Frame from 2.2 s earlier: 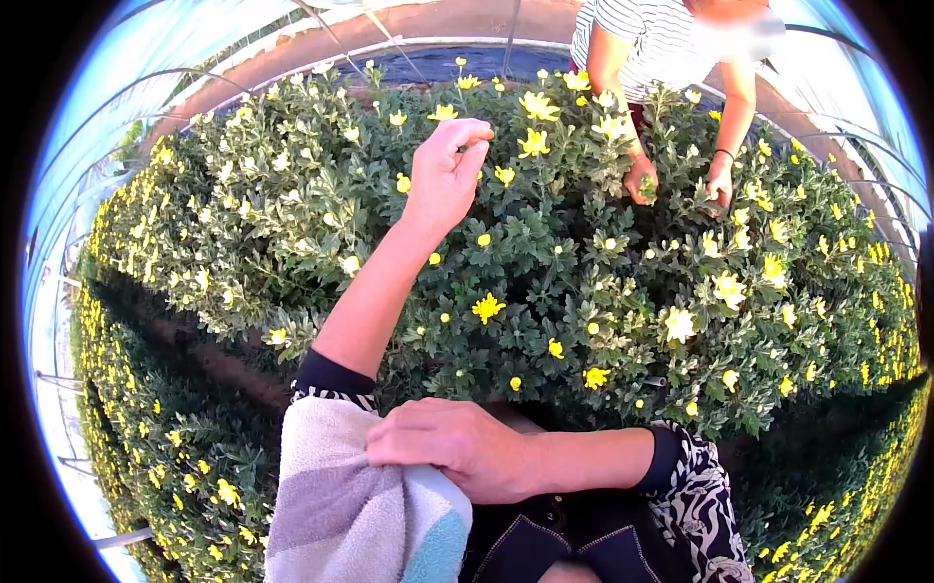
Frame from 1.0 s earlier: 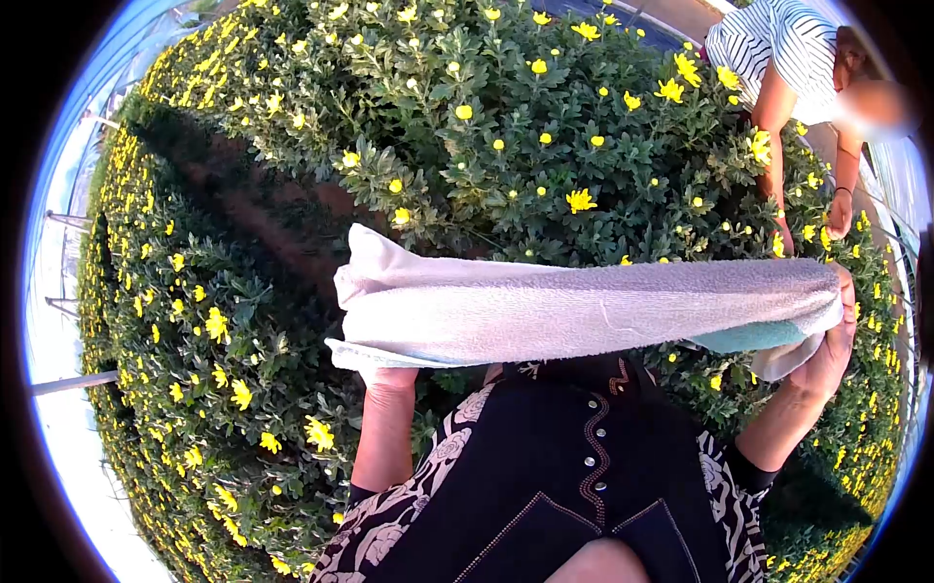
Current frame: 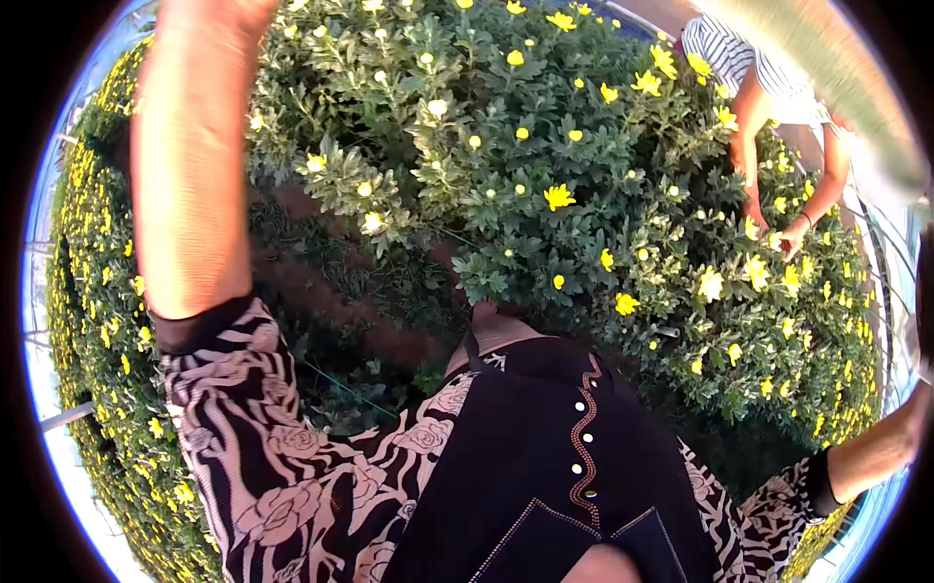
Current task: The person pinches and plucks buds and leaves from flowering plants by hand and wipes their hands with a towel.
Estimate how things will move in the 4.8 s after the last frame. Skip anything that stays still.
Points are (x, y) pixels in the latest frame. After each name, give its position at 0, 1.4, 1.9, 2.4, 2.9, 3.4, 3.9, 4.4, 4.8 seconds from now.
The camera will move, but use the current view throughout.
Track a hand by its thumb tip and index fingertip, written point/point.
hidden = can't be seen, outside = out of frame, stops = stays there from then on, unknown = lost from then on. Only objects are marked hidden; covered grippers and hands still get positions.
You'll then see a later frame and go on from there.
striped pastel towel: (846, 80) (372, 490) stops
left hand: outside (280, 179)/(282, 178) (288, 138)/(283, 151) (298, 165)/(296, 165) (296, 149)/(294, 147) (288, 154)/(292, 152) (275, 149)/(278, 150) (282, 223)/(274, 225) (411, 324)/(411, 320)
right hand: (900, 345)/(891, 315) (618, 397)/(621, 394) (584, 384)/(590, 383) (581, 372)/(587, 372) (574, 351)/(581, 351) (560, 352)/(567, 353) (546, 370)/(553, 370) (552, 391)/(558, 388) (608, 429)/(612, 425)

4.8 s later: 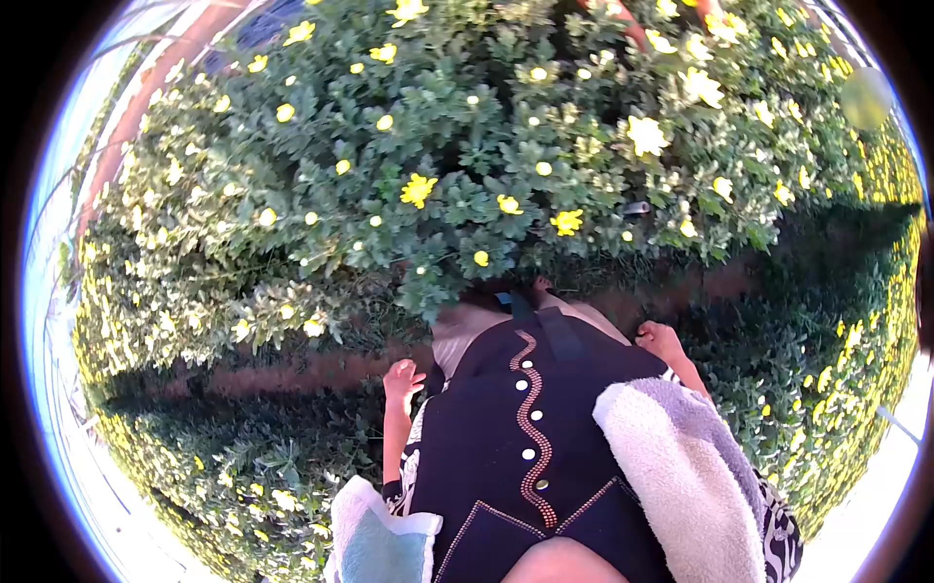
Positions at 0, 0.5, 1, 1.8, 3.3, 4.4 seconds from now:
left hand: (410, 365)/(409, 360) (423, 314)/(424, 317) (533, 259)/(538, 262) (737, 183)/(740, 166) (745, 158)/(733, 148) (761, 178)/(756, 163)
right hand: (639, 339)/(642, 331) (662, 319)/(665, 313) (735, 250)/(733, 246) (737, 192)/(736, 180) (707, 161)/(704, 157) (750, 176)/(753, 163)

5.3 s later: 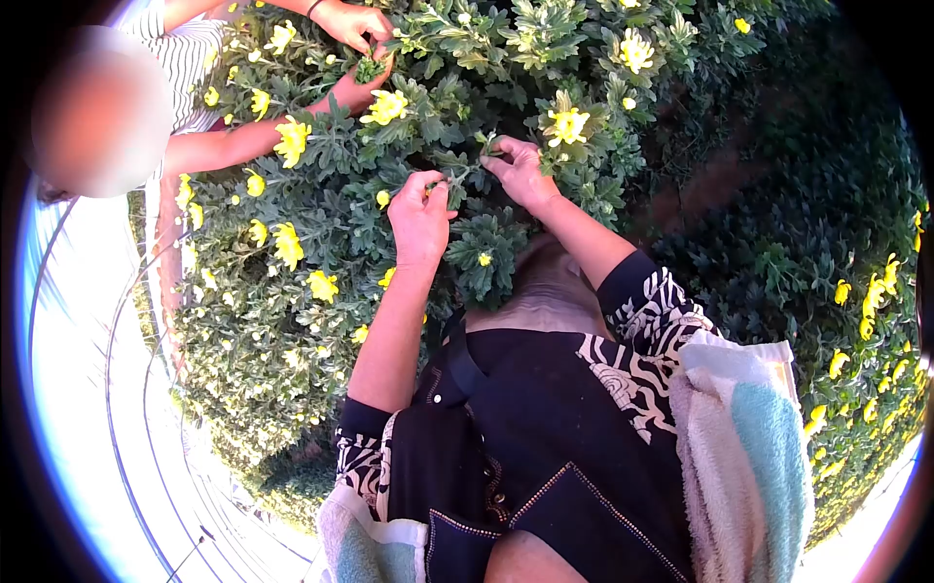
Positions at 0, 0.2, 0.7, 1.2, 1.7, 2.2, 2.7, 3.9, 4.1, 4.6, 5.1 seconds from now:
leafy green sprig: hidden hidden hidden hidden hidden hidden hidden hidden hidden (430, 45) (458, 43)
left hand: (443, 183)/(445, 177) (448, 186)/(447, 182) (435, 176)/(426, 151) (440, 207)/(433, 186) (436, 150)/(441, 133) (459, 86)/(443, 77) (452, 93)/(441, 82) (476, 98)/(470, 87) (478, 101)/(474, 91) (398, 75)/(382, 58) (406, 76)/(404, 72)
right hand: (487, 162)/(490, 154) (498, 140)/(506, 116) (458, 145)/(453, 135) (527, 124)/(526, 118) (485, 34)/(491, 2) (469, 90)/(465, 82) (472, 98)/(467, 88) (469, 54)/(481, 28) (398, 66)/(409, 21) (425, 57)/(419, 49) (453, 65)/(454, 55)

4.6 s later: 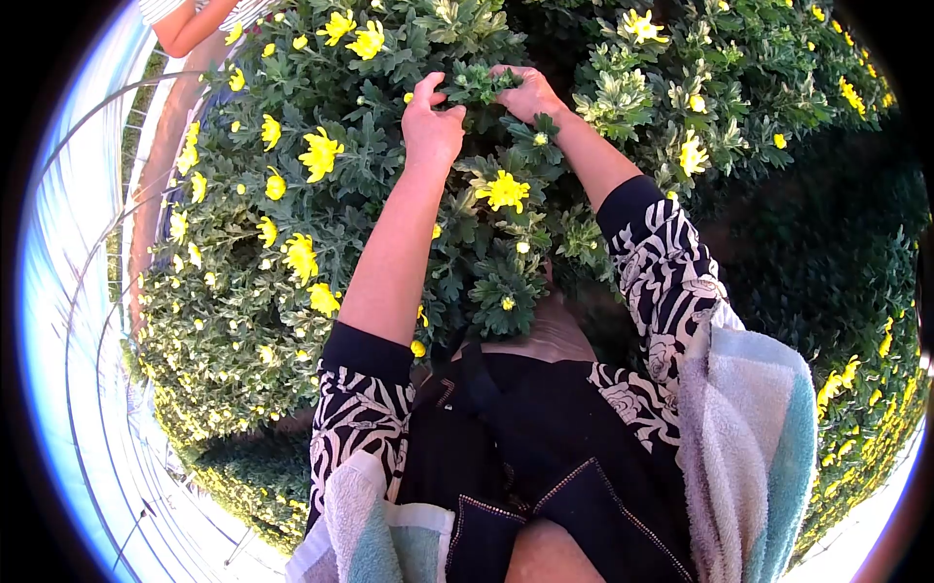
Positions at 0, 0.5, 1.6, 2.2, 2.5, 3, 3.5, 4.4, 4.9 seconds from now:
leafy green sprig: (493, 82) (518, 87) (723, 234) hidden hidden hidden hidden hidden hidden
left hand: (460, 108)/(446, 83) (465, 110)/(463, 105) (430, 216)/(446, 200) (529, 304)/(520, 265) (545, 260)/(532, 231) (539, 244)/(532, 235) (541, 241)/(532, 233) (574, 177)/(565, 177) (526, 188)/(522, 185)
right hand: (485, 93)/(481, 82) (507, 108)/(510, 97) (701, 231)/(714, 223) (571, 247)/(557, 220) (542, 229)/(529, 216) (550, 237)/(537, 228) (596, 241)/(594, 233) (587, 187)/(586, 182) (619, 198)/(620, 189)

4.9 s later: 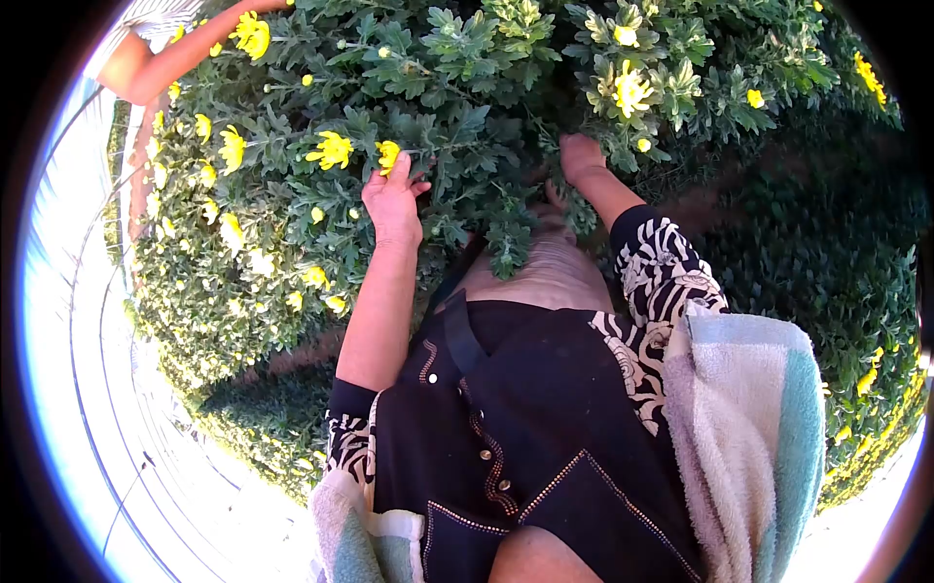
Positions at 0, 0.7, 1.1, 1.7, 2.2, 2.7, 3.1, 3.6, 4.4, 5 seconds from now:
left hand: (407, 155)/(407, 151) (433, 162)/(433, 157) (396, 146)/(394, 143) (394, 141)/(396, 142) (426, 138)/(429, 137) (423, 148)/(426, 145) (462, 218)/(479, 190) (499, 258)/(508, 248) (535, 208)/(542, 194) (542, 178)/(533, 170)
right hand: (558, 153)/(562, 142) (468, 148)/(471, 140) (514, 132)/(521, 118) (512, 143)/(524, 138) (472, 142)/(462, 152) (515, 177)/(520, 173) (541, 226)/(537, 203) (539, 193)/(529, 165) (571, 193)/(572, 183) (569, 178)/(567, 174)

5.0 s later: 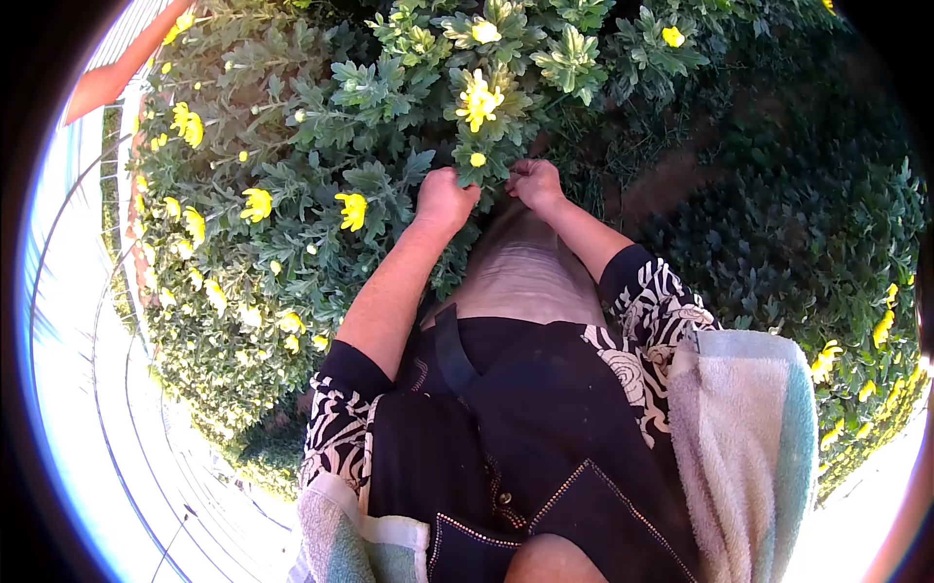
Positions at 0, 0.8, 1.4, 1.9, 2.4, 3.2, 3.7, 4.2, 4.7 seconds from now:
left hand: (475, 186)/(465, 180) (472, 186)/(470, 182) (471, 179)/(470, 175) (473, 178)/(472, 174) (468, 179)/(473, 173) (448, 160)/(446, 157) (396, 103)/(395, 101) (411, 117)/(398, 108) (393, 129)/(389, 124)
right hand: (508, 177)/(506, 173) (517, 177)/(530, 166) (504, 178)/(511, 180) (481, 194)/(483, 209) (513, 186)/(516, 175) (445, 161)/(452, 128) (389, 86)/(390, 76) (402, 100)/(401, 88) (386, 174)/(377, 158)

